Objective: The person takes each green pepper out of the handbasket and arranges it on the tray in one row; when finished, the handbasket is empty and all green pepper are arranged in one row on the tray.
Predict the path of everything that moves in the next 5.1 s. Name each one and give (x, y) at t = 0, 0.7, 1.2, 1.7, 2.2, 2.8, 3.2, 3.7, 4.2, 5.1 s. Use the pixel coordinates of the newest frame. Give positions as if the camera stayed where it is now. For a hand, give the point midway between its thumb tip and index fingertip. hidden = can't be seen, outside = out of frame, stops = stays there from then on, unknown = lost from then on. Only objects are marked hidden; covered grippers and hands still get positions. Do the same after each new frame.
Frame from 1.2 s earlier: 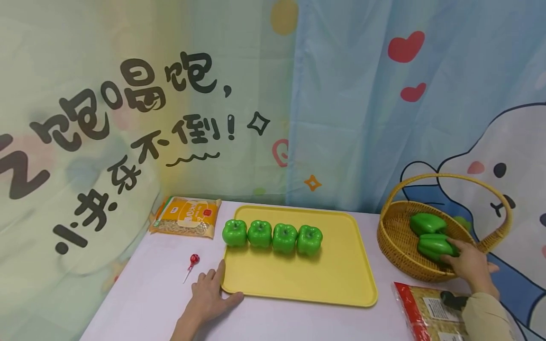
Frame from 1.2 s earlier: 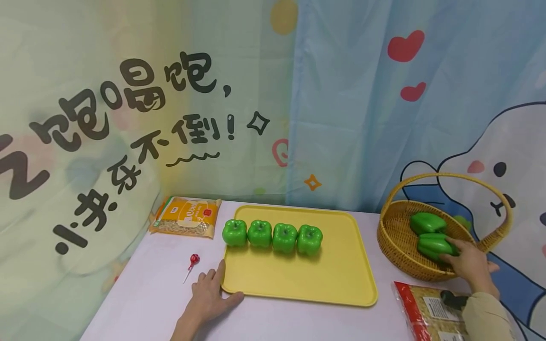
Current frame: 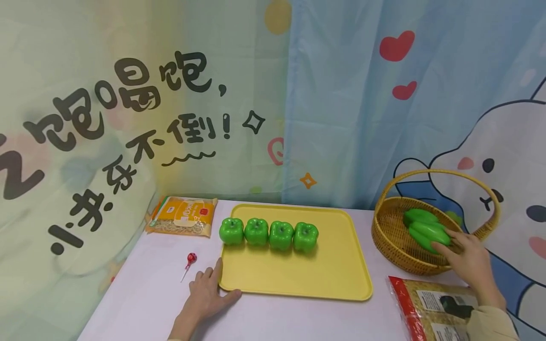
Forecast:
green bell pepper: (429, 236) (399, 235) (373, 239) (353, 248) (347, 246) (336, 243) (333, 241) stops
right hand: (441, 233) (404, 231) (374, 234) (353, 239) (347, 239) (337, 237) (333, 235) (332, 235) (332, 235) (337, 232)

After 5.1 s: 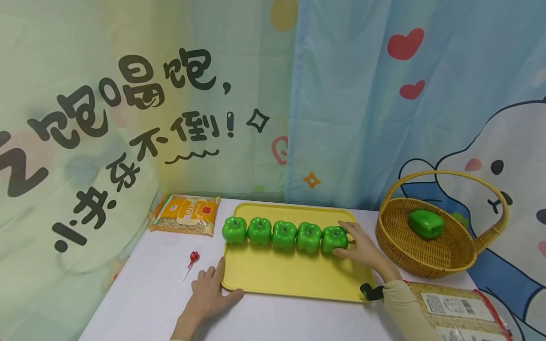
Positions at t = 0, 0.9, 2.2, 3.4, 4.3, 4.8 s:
green bell pepper: (426, 224) (423, 223) (424, 226) (422, 223) (379, 234) (366, 240)
right hand: (341, 233) (418, 208) (428, 221) (424, 215) (375, 226) (363, 232)

